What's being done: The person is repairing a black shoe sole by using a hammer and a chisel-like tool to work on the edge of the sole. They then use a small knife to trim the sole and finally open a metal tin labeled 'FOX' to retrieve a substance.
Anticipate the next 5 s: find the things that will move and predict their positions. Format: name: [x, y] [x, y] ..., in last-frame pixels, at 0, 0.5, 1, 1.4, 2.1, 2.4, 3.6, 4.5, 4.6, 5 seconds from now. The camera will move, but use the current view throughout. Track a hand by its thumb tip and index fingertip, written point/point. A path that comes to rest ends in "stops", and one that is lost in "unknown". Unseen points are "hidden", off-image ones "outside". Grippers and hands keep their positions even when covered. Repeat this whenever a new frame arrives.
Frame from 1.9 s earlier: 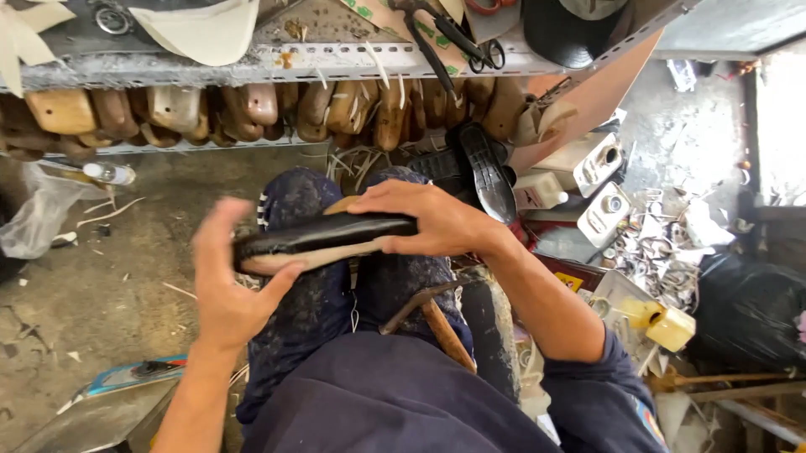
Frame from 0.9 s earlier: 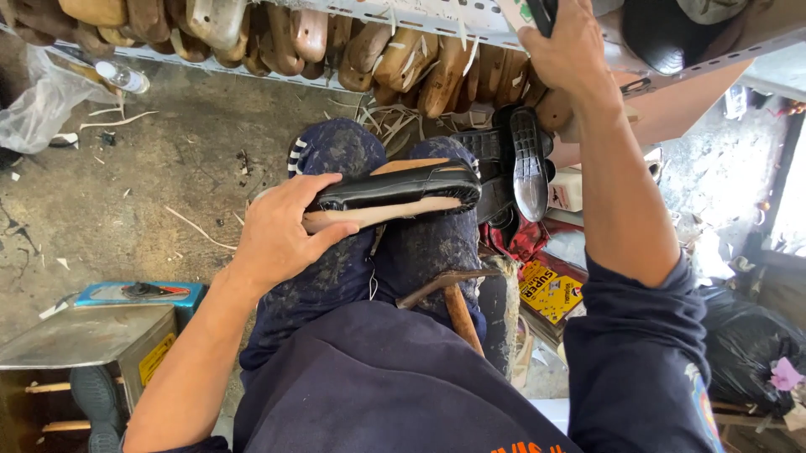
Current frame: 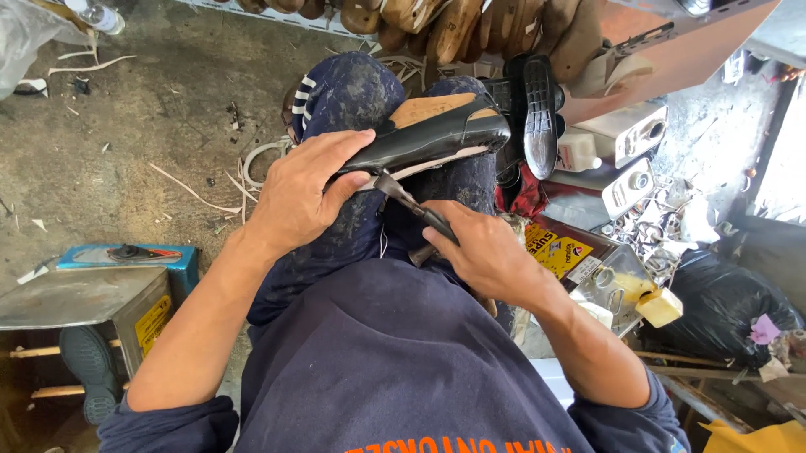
black leather shoe on a wooden last: [409, 141] [377, 136] [401, 148] [405, 146] [405, 142] [395, 132] [408, 146] [373, 129] [376, 141] [403, 160]
black metal pincers: [422, 211] [489, 200] [407, 214] [409, 204] [410, 203] [415, 250] [450, 202] [493, 189] [522, 202] [410, 224]
left hand: [365, 172]/[371, 136] [311, 146]/[325, 122] [352, 186]/[362, 155] [347, 172]/[360, 144] [354, 166]/[361, 135] [325, 138]/[338, 108] [351, 175]/[360, 142] [292, 138]/[310, 120] [307, 153]/[318, 129] [354, 195]/[357, 166]
right hand: [429, 231]/[419, 204] [479, 212]/[481, 199] [428, 238]/[418, 212] [430, 220]/[427, 196] [426, 228]/[424, 201] [439, 265]/[436, 253] [452, 251]/[415, 203] [494, 202]/[495, 179] [515, 213]/[506, 214] [428, 248]/[412, 211]

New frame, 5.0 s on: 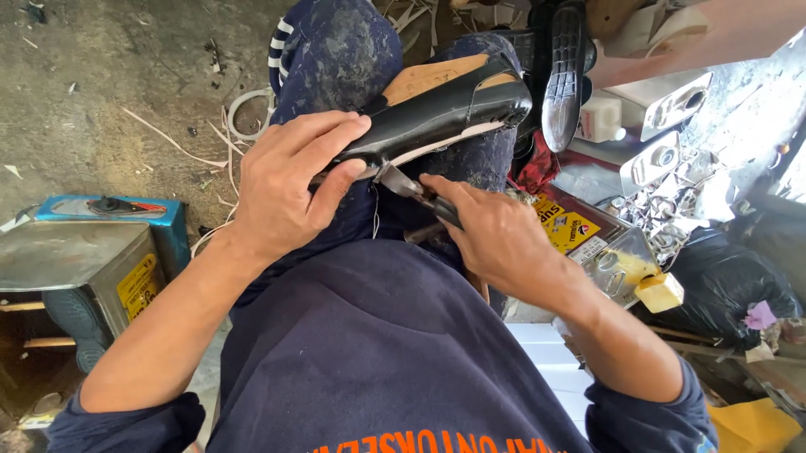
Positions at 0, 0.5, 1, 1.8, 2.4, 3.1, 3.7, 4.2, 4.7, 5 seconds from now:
black leather shoe on a wooden last: [422, 117] [422, 109] [419, 103] [426, 77] [434, 75] [430, 51] [411, 81] [446, 69] [412, 115] [418, 124]
black metal pincers: [426, 199] [433, 197] [431, 192] [480, 149] [464, 150] [466, 142] [460, 125] [628, 180] [534, 177] [497, 191]
left hand: [359, 159]/[364, 121] [362, 171]/[371, 118] [374, 161]/[373, 112] [398, 118]/[376, 69] [394, 117]/[389, 68] [429, 75]/[399, 31] [407, 107]/[405, 41] [440, 37]/outside [373, 124]/[311, 56] [375, 152]/[316, 76]
right hand: [441, 220]/[426, 176] [447, 216]/[447, 192] [429, 206]/[441, 200] [512, 175]/[502, 133] [477, 183]/[483, 154] [467, 168]/[475, 170] [462, 158]/[467, 100] [595, 190]/[605, 156] [509, 199]/[502, 179] [491, 220]/[485, 197]

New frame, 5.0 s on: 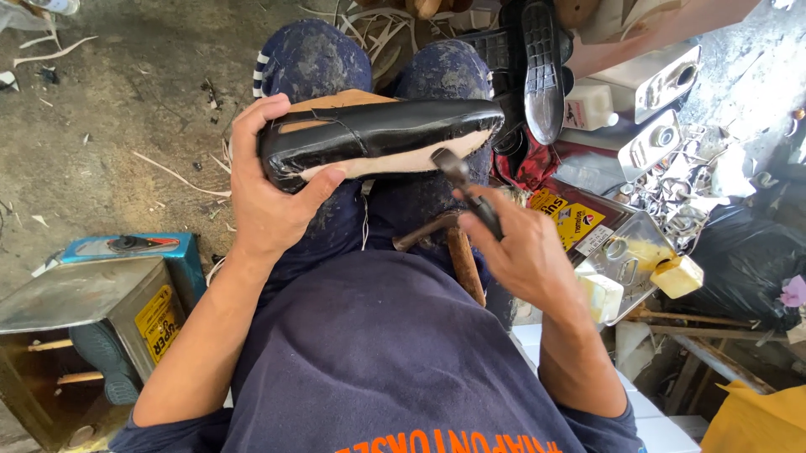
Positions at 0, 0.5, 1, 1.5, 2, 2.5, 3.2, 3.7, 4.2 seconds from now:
black leather shoe on a wooden last: [378, 136] [393, 141] [396, 129] [397, 124] [333, 82] [273, 39] [295, 97] [308, 97] [205, 47]
black metal pincers: [469, 191] [426, 215] [442, 195] [429, 194] [454, 252] [469, 244] hidden hidden [501, 233]
left hand: [340, 166]/[277, 104] [369, 167]/[370, 129] [378, 163]/[365, 120] [371, 157]/[363, 116] [308, 125]/[311, 97] [225, 90]/[217, 67] [288, 84]/[275, 85] [315, 71]/[290, 72] [183, 48]/[125, 37]
right hand: [465, 219]/[459, 198] [432, 235]/[421, 232] [443, 215]/[449, 194] [430, 208]/[438, 192] [440, 261]/[439, 255] [456, 242]/[442, 262] [462, 179]/[455, 187] [460, 264]/[456, 262] [471, 244]/[470, 232]

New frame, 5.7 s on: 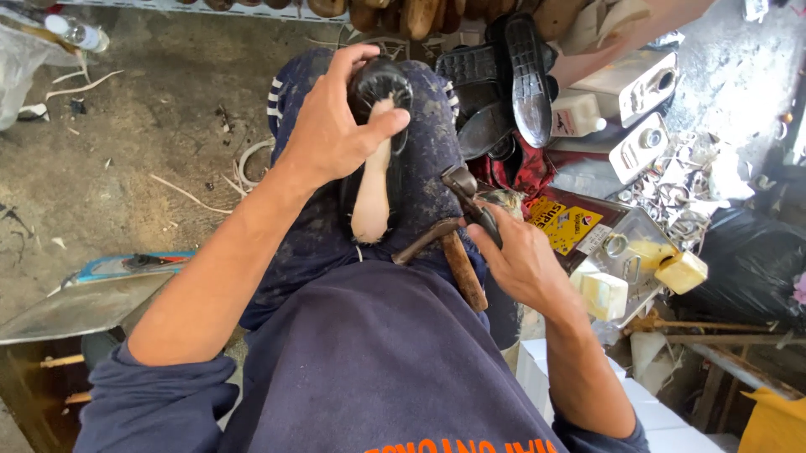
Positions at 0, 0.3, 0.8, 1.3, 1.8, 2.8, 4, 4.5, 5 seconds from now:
black leather shoe on a wooden last: [375, 154] [329, 119] [353, 137] [360, 121] [365, 96] [373, 106] [374, 120] [352, 109] [351, 101]
black metal pincers: [476, 209] [494, 219] [397, 197] [400, 178] [401, 152] [401, 174] [406, 189] [412, 179] outside
left hand: [402, 117]/[379, 54] [314, 93]/[235, 9] [324, 165]/[323, 124] [326, 159]/[318, 108] [332, 122]/[327, 79] [355, 137]/[339, 83] [358, 154]/[342, 100] [350, 130]/[323, 77] [349, 125]/[328, 76]
right hand: [471, 228]/[473, 207] [486, 236]/[472, 230] [415, 217]/[410, 187] [411, 197]/[425, 186] [407, 169]/[418, 155] [420, 205]/[425, 173] [415, 208]/[426, 200] [414, 195]/[431, 199] outside

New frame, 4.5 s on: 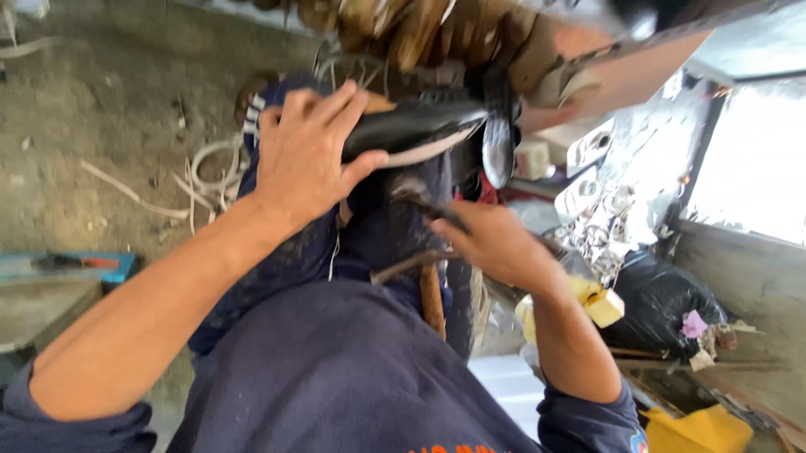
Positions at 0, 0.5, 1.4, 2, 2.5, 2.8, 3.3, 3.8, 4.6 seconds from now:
black leather shoe on a wooden last: [384, 132] [384, 121] [387, 134] [400, 147] [373, 192] [353, 220] [353, 187] [311, 188] [318, 164]
black metal pincers: [435, 210] outside hidden hidden outside outside outside outside hidden
wooden-handled hammer: [429, 284] [429, 284] [521, 147] [451, 242] [427, 283] [417, 289] stops
red-handled scissors: hidden hidden hidden hidden hidden hidden outside outside [497, 201]
left hand: [387, 156]/[361, 95] [387, 151]/[363, 93] [360, 162]/[368, 103] [386, 200]/[377, 113] [389, 215]/[379, 140] [377, 225]/[381, 157] [383, 211]/[367, 132] [352, 225]/[356, 150] [379, 198]/[398, 173]
right hand: [434, 226]/[446, 230] outside [493, 149]/[494, 135] [427, 238]/[430, 271] [410, 287]/[435, 299] [504, 202]/[516, 215] outside unknown

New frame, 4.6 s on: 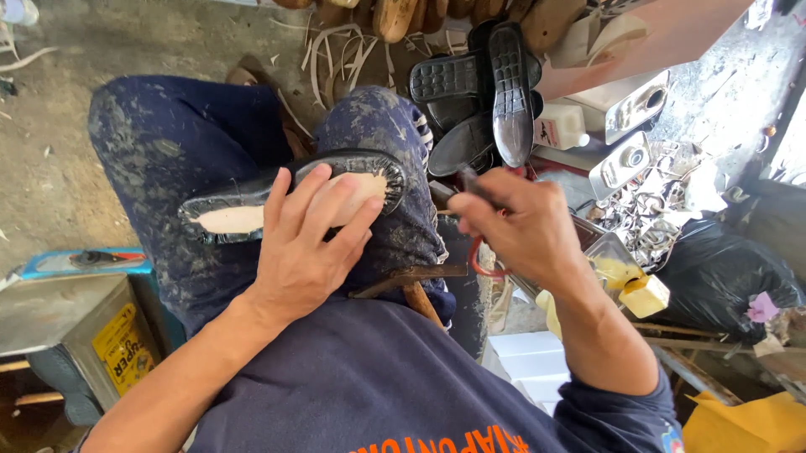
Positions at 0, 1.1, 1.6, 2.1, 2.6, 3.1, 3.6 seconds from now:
red-handled scissors: [485, 220] [538, 207] [479, 202] [470, 193] [498, 215] [493, 208] [457, 183]
left hand: [362, 223]/[376, 202] [358, 214]/[375, 206] [358, 209]/[371, 195] [367, 216]/[382, 200] [367, 201]/[394, 186] [366, 197]/[392, 184] [361, 198]/[387, 184]
right hand: [457, 200]/[472, 213] [413, 204]/[470, 204] [413, 204]/[450, 198] [495, 146]/[478, 179] [430, 203]/[467, 207] [426, 200]/[465, 197] [416, 194]/[435, 192]

